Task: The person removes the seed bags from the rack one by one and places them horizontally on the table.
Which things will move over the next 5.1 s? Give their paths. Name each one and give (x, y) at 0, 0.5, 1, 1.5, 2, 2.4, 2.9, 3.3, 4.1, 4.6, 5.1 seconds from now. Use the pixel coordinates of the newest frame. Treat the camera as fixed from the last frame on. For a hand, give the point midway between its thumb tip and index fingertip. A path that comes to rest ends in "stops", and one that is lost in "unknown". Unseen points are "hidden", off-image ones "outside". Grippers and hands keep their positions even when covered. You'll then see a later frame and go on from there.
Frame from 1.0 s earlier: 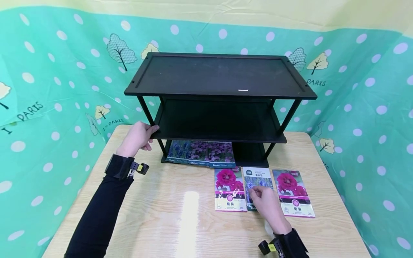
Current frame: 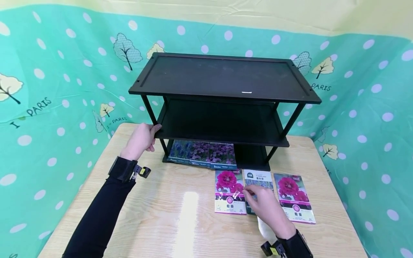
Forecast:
right hand: (244, 193) (241, 197) (244, 196) (245, 192) (240, 184) (243, 175) (246, 169) (247, 169) (244, 165) (239, 164) (237, 165)

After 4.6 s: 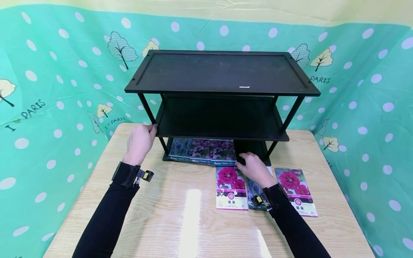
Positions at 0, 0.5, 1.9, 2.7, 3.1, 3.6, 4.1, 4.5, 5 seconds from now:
right hand: (239, 160) (237, 162) stops

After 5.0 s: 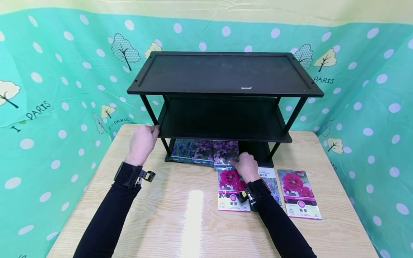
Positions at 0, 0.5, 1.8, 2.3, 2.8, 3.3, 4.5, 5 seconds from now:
purple flower seed packet: (226, 152) (227, 152) (215, 169) (211, 191) (206, 191) (202, 192) (202, 188) (202, 188)
right hand: (236, 164) (240, 164) (226, 183) (224, 205) (217, 215) (214, 213) (214, 192) (218, 184)

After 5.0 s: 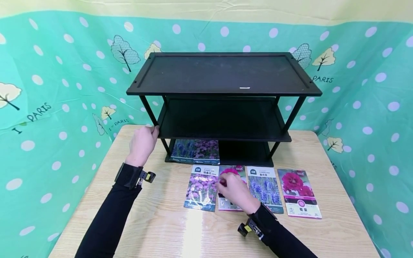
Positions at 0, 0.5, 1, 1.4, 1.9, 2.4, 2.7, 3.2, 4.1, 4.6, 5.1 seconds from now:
right hand: (217, 184) (221, 170) (224, 166) (224, 166) (225, 164) (226, 163) (225, 163) (222, 162) (219, 160) stops

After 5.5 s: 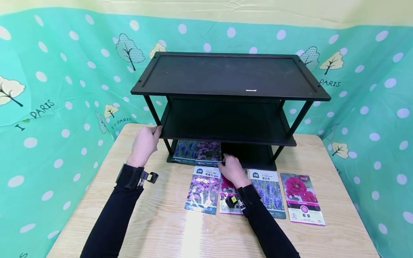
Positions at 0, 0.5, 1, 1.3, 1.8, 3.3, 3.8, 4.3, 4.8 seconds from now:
purple flower seed packet: (208, 150) (209, 150) (209, 150) (210, 150) (210, 150) (213, 153) (214, 153) (209, 155) (201, 161)
right hand: (222, 159) (218, 160) (217, 162) (217, 162) (217, 166) (224, 159) (225, 159) (220, 162) (212, 167)

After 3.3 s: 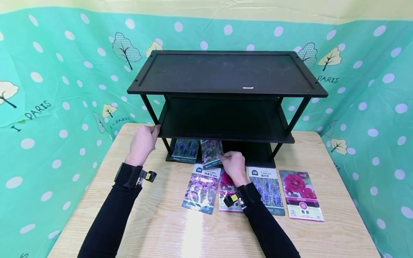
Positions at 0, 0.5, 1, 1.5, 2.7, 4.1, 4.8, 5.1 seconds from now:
purple flower seed packet: (212, 151) (213, 152) (207, 154) (199, 159) (174, 190) (177, 187) stops
right hand: (223, 157) (224, 158) (218, 160) (210, 166) (188, 198) (193, 199) stops

